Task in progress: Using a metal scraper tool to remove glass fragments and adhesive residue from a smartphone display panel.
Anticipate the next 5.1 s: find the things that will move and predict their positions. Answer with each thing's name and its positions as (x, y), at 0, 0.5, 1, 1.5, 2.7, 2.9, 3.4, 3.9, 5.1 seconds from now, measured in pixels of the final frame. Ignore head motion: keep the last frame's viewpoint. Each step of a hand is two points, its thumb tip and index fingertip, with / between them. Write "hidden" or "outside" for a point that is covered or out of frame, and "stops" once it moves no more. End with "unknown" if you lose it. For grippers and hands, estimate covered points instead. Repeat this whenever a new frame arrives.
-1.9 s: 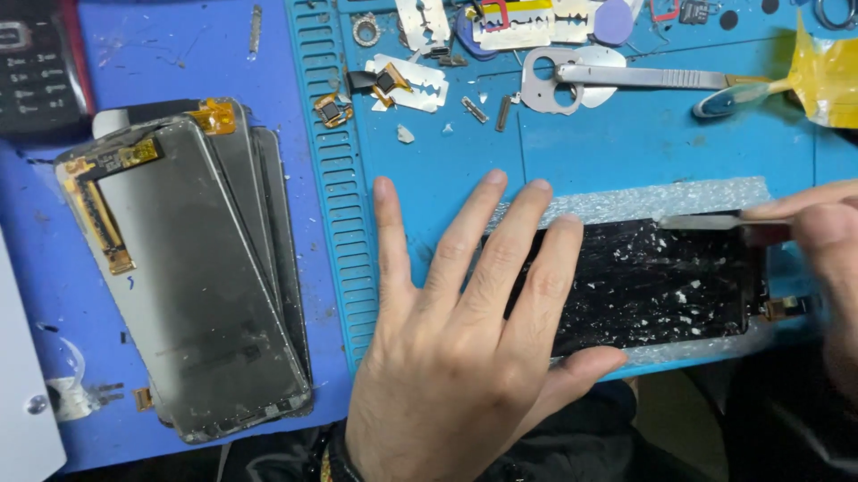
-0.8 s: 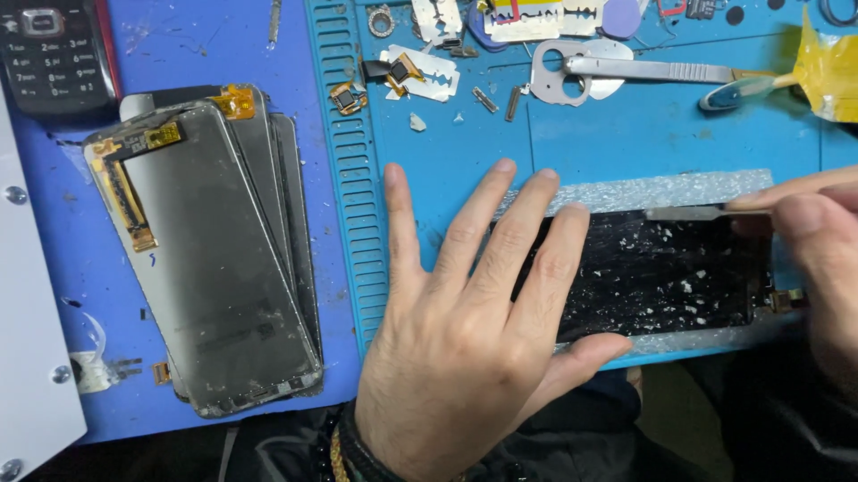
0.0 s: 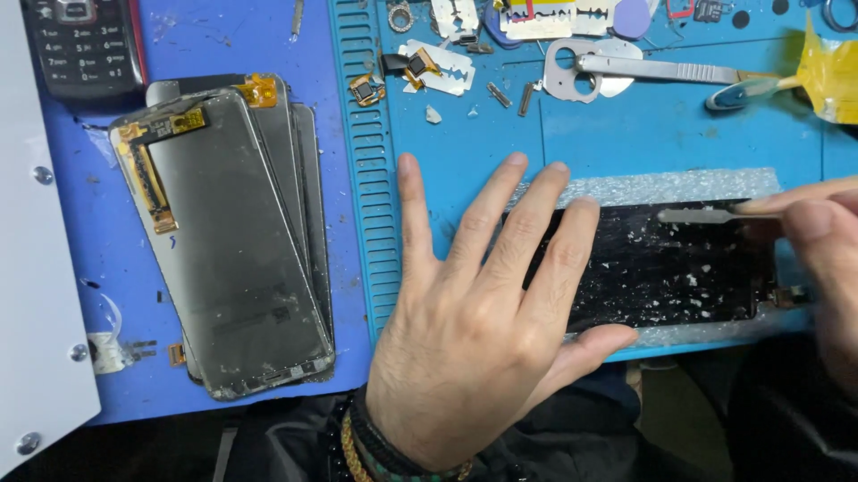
flat metal scraper tool: (729, 216) (729, 211) (727, 216) (716, 228) (745, 213) (698, 218) (698, 224) (693, 222) (706, 216)
right hand: (808, 207)/(763, 211) (812, 206)/(763, 210) (814, 205)/(756, 216) (786, 214)/(743, 220) (762, 203)/(743, 232) (769, 207)/(730, 212) (764, 217)/(736, 217) (756, 216)/(736, 213) (780, 211)/(733, 216)

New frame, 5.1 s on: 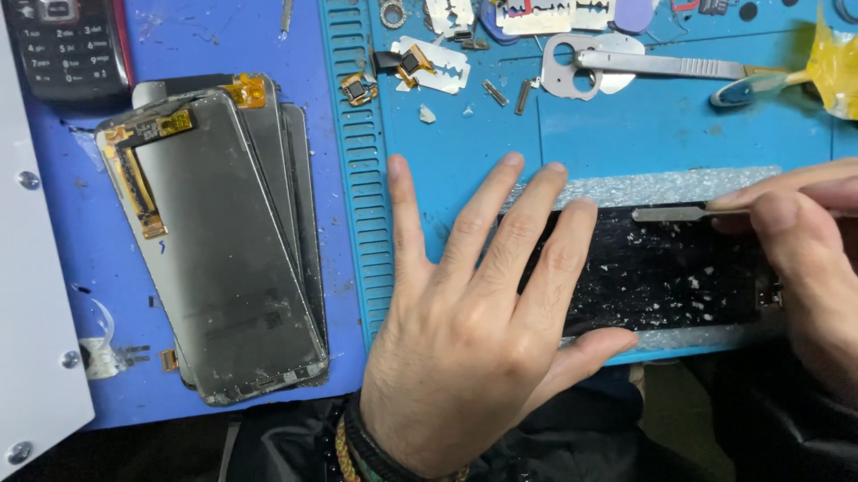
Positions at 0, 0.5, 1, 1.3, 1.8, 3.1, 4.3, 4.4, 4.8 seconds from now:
flat metal scraper tool: (704, 212) (705, 220) (783, 210) (782, 207) (729, 215) (671, 223) (687, 220) (696, 218) (687, 216)
right hand: (779, 206)/(731, 212) (772, 214)/(757, 209) outside/(810, 205) (847, 200)/(815, 194) (811, 217)/(765, 210) (732, 219)/(697, 223) (763, 224)/(729, 206) (773, 218)/(739, 201) (750, 213)/(713, 211)

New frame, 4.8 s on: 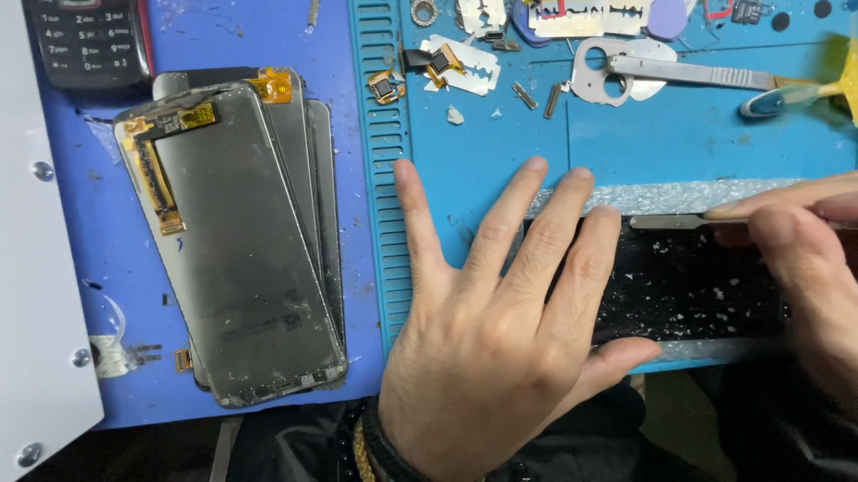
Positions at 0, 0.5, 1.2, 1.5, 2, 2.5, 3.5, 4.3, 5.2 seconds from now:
flat metal scraper tool: (702, 221) (706, 228) (693, 228) (716, 227) (720, 228) (807, 215) (698, 222) (715, 220) (692, 220)
left hand: (654, 359)/(610, 213) (664, 346)/(609, 216) (663, 346)/(603, 215) (656, 356)/(606, 217) (659, 356)/(608, 219) (700, 396)/(655, 289) (618, 318)/(623, 321) (620, 319)/(617, 327) (621, 319)/(615, 323)
right hand: (770, 220)/(729, 216) (780, 223)/(735, 223) (770, 222)/(726, 227) (774, 222)/(732, 224) (773, 224)/(732, 223) (822, 223)/(790, 214) (743, 227)/(726, 215) (763, 210)/(737, 218) (738, 211)/(721, 223)

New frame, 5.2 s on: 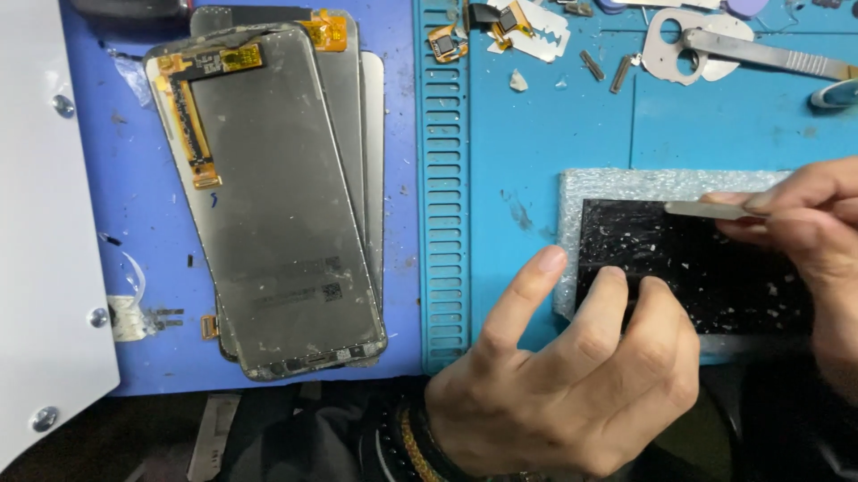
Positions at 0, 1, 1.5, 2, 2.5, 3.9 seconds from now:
flat metal scraper tool: (740, 212) (785, 230) (697, 207) stops
left hand: (675, 309)/(668, 313) (667, 350)/(676, 366) (671, 319)/(665, 320) (661, 311)/(655, 329) (665, 312)/(658, 323) (669, 310)/(661, 324)
right hand: (794, 204)/(771, 216) (820, 222)/(799, 218) (753, 210)/(725, 204) stops

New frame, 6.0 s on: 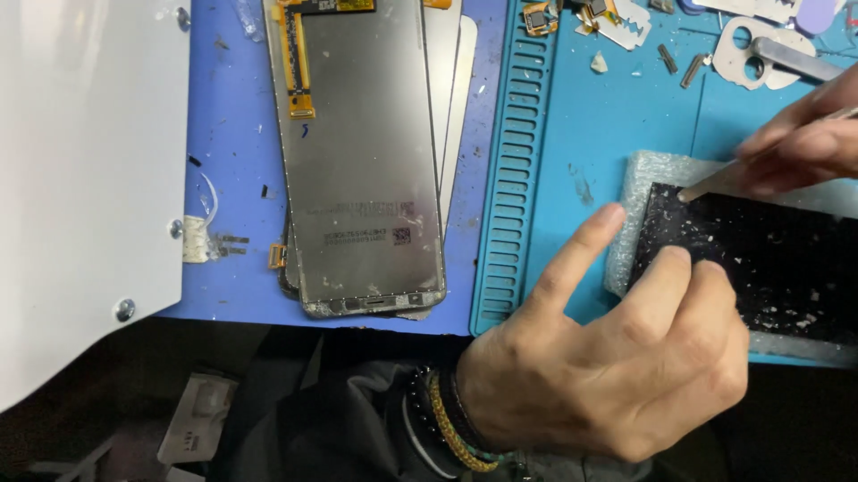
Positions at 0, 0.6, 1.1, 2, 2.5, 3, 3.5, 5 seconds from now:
flat metal scraper tool: (735, 170) (710, 161) (710, 172) (710, 156) (706, 162) (710, 172) (701, 193) (702, 205)
left hand: (722, 303)/(717, 315) (651, 332)/(660, 330) (652, 329)/(659, 330) (651, 328)/(661, 328) (649, 330)/(661, 328) (648, 329)/(666, 327) (650, 328)/(665, 328) (647, 330)/(659, 333)
right hand: (791, 133)/(749, 148) (758, 127)/(723, 146) (762, 129)/(731, 151) (763, 125)/(737, 147) (755, 134)/(737, 145) (760, 139)/(737, 147) (770, 143)/(738, 148) (745, 185)/(703, 198)

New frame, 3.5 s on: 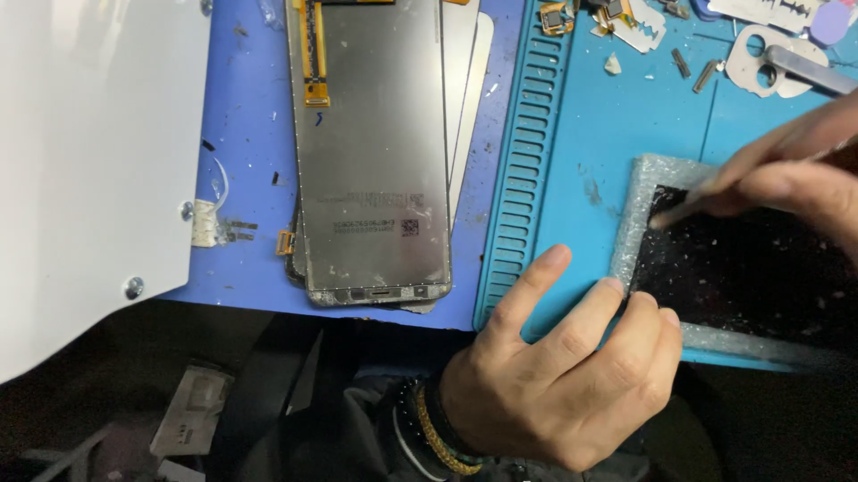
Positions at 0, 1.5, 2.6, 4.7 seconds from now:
flat metal scraper tool: (705, 201) (706, 212) (713, 201) (763, 168)
left hand: (655, 322)/(670, 322) (653, 325)/(665, 327) (656, 320)/(668, 326) (642, 306)/(658, 316)
right hand: (774, 154)/(743, 157) (749, 193)/(708, 206) (766, 200)/(728, 204) (785, 155)/(772, 171)

